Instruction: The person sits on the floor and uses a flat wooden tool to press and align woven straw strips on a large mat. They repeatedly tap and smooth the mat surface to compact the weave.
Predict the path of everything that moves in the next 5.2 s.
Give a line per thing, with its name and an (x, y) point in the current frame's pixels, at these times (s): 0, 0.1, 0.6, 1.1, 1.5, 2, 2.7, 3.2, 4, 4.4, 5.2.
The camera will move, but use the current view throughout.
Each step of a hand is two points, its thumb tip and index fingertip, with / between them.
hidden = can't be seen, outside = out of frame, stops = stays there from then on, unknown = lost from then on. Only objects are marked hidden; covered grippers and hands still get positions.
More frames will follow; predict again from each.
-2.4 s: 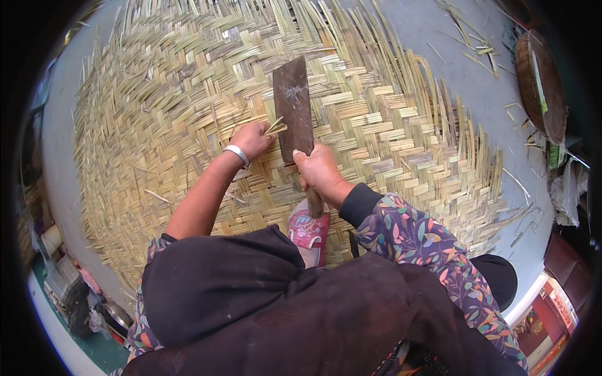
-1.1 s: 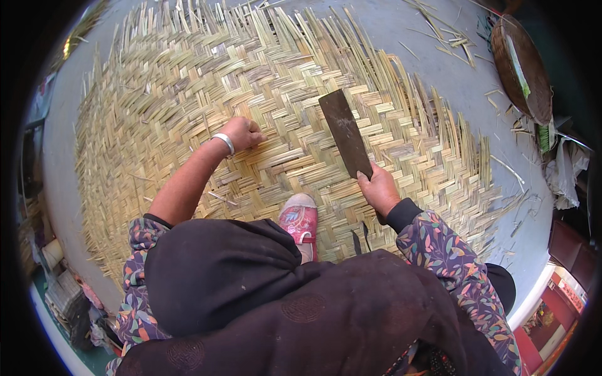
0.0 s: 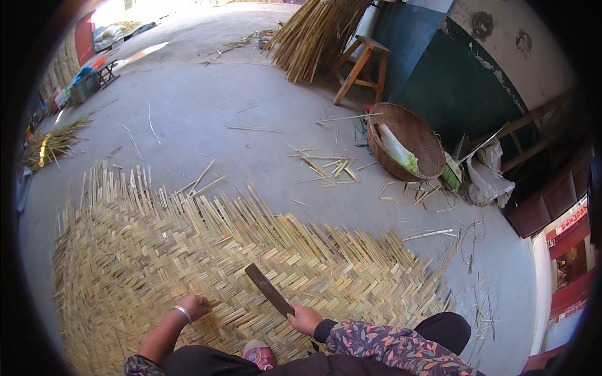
left hand: (210, 309)/(206, 307) (211, 310)/(206, 306) (212, 307)/(208, 308) (213, 305)/(205, 305) (212, 301)/(207, 302) (211, 302)/(203, 304) (208, 302)/(200, 303) (210, 300)/(205, 299) (219, 304)/(217, 302) (212, 303)/(210, 302) (211, 303)/(208, 303)

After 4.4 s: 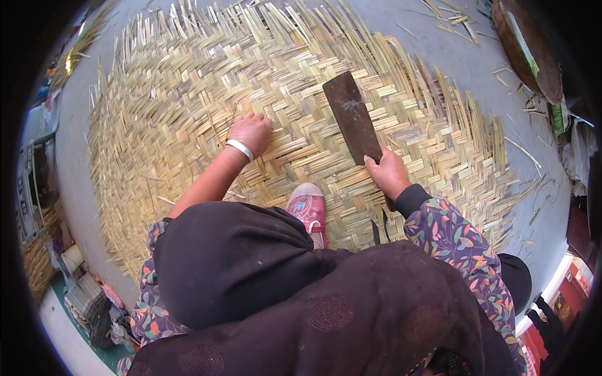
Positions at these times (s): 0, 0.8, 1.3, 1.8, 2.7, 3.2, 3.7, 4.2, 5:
cleaver with wooden handle: (353, 118) (353, 117) (352, 116) (353, 116) (353, 116) (352, 117) (349, 118) (331, 101) (340, 90)
left hand: (265, 131)/(262, 130) (264, 131)/(260, 130) (268, 130)/(264, 130) (266, 133)/(259, 132) (265, 130)/(259, 127) (260, 136)/(250, 138) (259, 124)/(248, 132) (253, 109)/(242, 102) (269, 92)/(256, 72)
right hand: (366, 158)/(369, 151) (365, 158)/(370, 148) (366, 158)/(372, 149) (366, 158)/(372, 148) (366, 157)/(372, 149) (366, 157)/(371, 148) (364, 156)/(369, 147) (365, 137)/(365, 131) (382, 114)/(373, 99)

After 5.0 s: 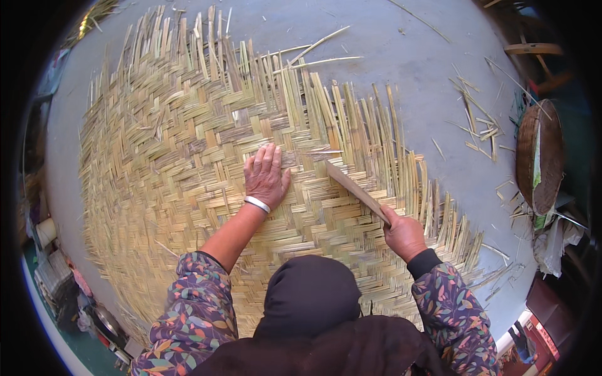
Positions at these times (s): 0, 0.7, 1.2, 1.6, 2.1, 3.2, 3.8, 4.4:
cleaver with wooden handle: (356, 190) (349, 194) (354, 185) (341, 185) (331, 199) (375, 209) (402, 153) (385, 152)
short pale straw piece: hidden hidden hidden hidden hidden hidden (366, 105) (366, 119)
left hand: (287, 172)/(278, 148) (288, 175)/(280, 148) (306, 158)/(299, 131) (294, 160)/(290, 130) (273, 161)/(280, 131) (367, 116)/(379, 118) (365, 102)/(366, 101) (374, 125)/(361, 122)
right hand: (386, 225)/(383, 209) (384, 228)/(379, 214) (386, 218)/(380, 208) (379, 215)/(371, 207) (366, 229)/(364, 214) (388, 244)/(391, 224) (408, 193)/(420, 170) (390, 186)/(406, 161)

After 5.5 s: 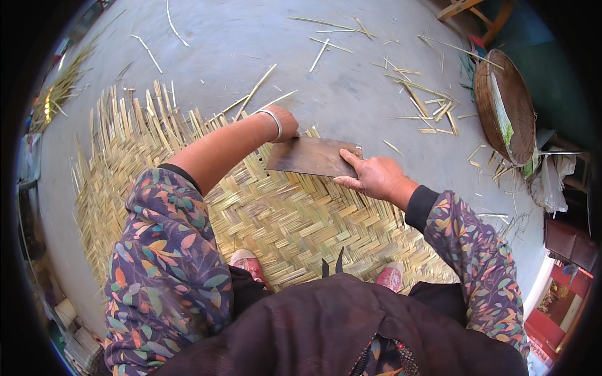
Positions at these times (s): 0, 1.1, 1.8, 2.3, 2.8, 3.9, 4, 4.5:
cleaver with wooden handle: (313, 157) (260, 187) (223, 148) (219, 150) (226, 169) (229, 144) (231, 141) (217, 143)
long greenish straw strip: (257, 88) (268, 82) (270, 78) (243, 85) (271, 37) stops
long pale straw strip: (277, 100) (277, 100) (277, 100) (277, 100) (271, 90) (284, 23) stops
broad pale straw piece: (232, 105) (232, 105) (232, 105) (232, 105) (232, 105) (232, 105) (232, 105) (246, 109)
left hand: (294, 136)/(283, 134) (259, 114)/(253, 101) (262, 89)/(252, 98) (234, 84)/(229, 99) (257, 98)/(252, 91) (217, 70)/(215, 71) (216, 71)/(215, 73) (236, 112)/(235, 105)
right hand: (337, 183)/(345, 150) (285, 214)/(300, 186) (234, 170)/(248, 177) (223, 169)/(239, 175) (230, 190)/(251, 187) (243, 158)/(249, 177) (249, 146)/(252, 170) (220, 135)/(235, 159)

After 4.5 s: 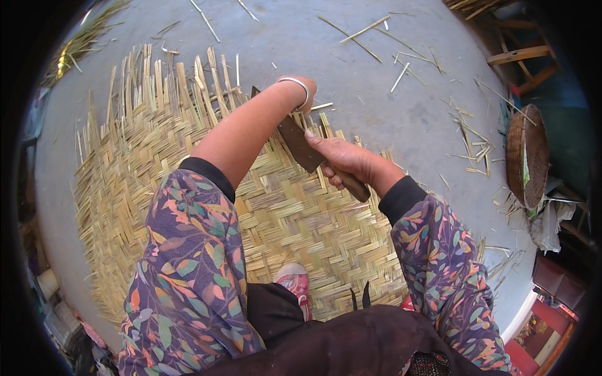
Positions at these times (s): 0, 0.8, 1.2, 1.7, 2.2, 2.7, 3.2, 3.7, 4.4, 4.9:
cleaver with wooden handle: (294, 139) (277, 142) (282, 126) (247, 129) (245, 127) (240, 129) (178, 102) (182, 108) (177, 109) (179, 102)
broad pale straw piece: (320, 107) (304, 88) outside (323, 80) (323, 80) (323, 80) hidden hidden hidden hidden
left hand: (304, 107)/(301, 99) (293, 97)/(291, 95) outside (179, 173)/(159, 166) (189, 180)/(170, 169) (192, 179)/(173, 168) (190, 179)/(171, 167) (187, 193)/(176, 171) (150, 175)/(150, 172) (135, 132)/(132, 131)
right hand: (306, 132)/(309, 161) (287, 155)/(298, 167) (301, 144)/(305, 167) (277, 162)/(282, 148) (276, 147)/(271, 139) (272, 149)/(269, 137) (208, 109)/(208, 106) (214, 112)/(214, 113) (212, 112)/(211, 114) (217, 110)/(212, 107)

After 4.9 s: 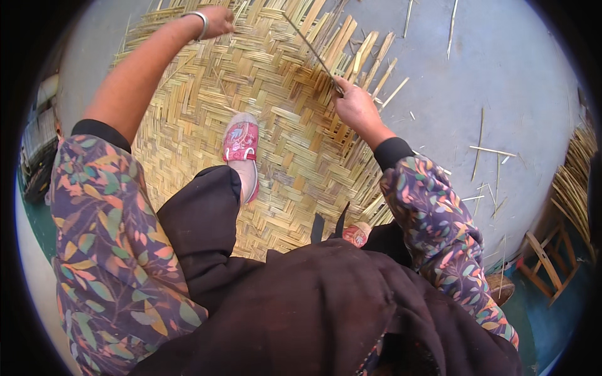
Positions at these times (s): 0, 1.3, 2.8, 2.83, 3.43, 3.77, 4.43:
cleaver with wooden handle: (309, 47) (540, 258) (307, 290) (303, 308) (289, 316) (296, 268) (293, 251)
left hand: (234, 29)/(230, 20) (305, 69)/(339, 59) (289, 113)/(317, 120) (286, 120)/(314, 128) (285, 122)/(310, 132) (286, 123)/(310, 131) (290, 117)/(315, 129)
right hand: (339, 97)/(334, 81) (525, 266)/(498, 247) (301, 239)/(298, 234) (303, 250)/(299, 246) (296, 260)/(294, 257) (288, 227)/(285, 223) (287, 215)/(283, 211)

